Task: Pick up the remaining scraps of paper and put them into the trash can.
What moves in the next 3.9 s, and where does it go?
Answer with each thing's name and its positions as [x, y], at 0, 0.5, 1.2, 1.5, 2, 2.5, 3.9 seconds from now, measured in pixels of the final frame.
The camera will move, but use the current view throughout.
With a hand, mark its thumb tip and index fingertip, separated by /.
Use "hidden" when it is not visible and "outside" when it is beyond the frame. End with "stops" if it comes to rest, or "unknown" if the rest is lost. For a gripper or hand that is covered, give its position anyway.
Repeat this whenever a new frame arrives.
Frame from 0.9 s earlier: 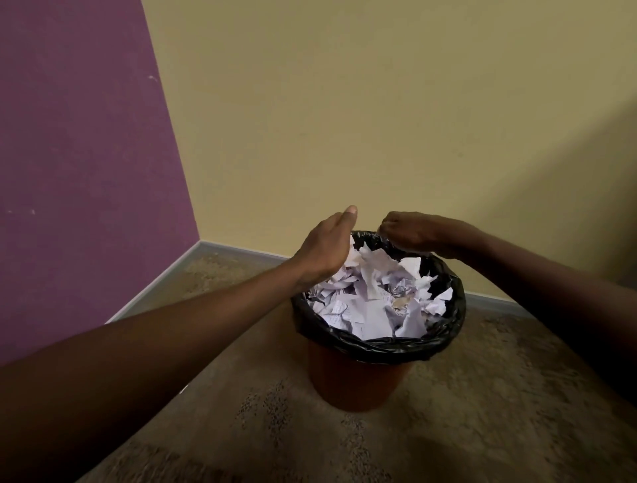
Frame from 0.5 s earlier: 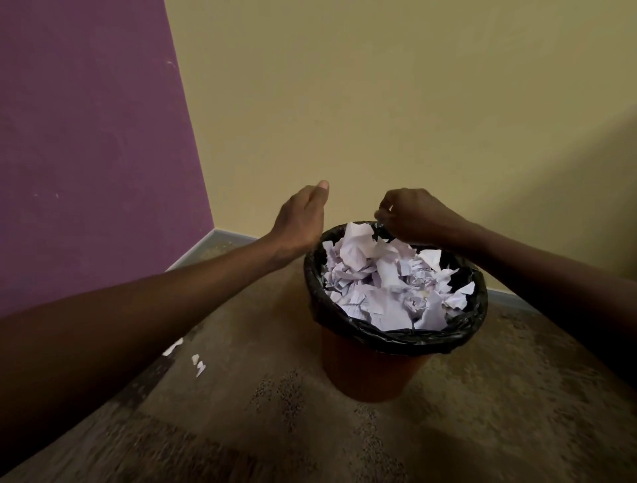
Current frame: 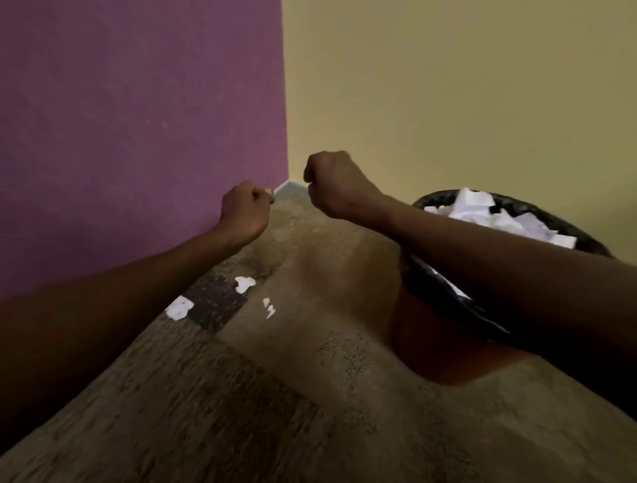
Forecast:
crumpled white paper scrap: [179, 308] [179, 308] [182, 302] [183, 300] [187, 274] [245, 202] hidden
jagged white paper scrap: [245, 284] [245, 284] [245, 284] [242, 284] [257, 287] [283, 218] hidden
left hand: [268, 189]/[272, 201] [186, 302]/[199, 280] [179, 314]/[185, 311] [182, 299]/[188, 300] [189, 276]/[197, 269] [244, 204]/[253, 196] [484, 165]/[481, 169]
right hand: [322, 180]/[317, 177] [275, 290]/[265, 279] [263, 298]/[266, 305] [243, 284]/[234, 269] [255, 287]/[256, 284] [291, 225]/[278, 225] [567, 202]/[546, 206]

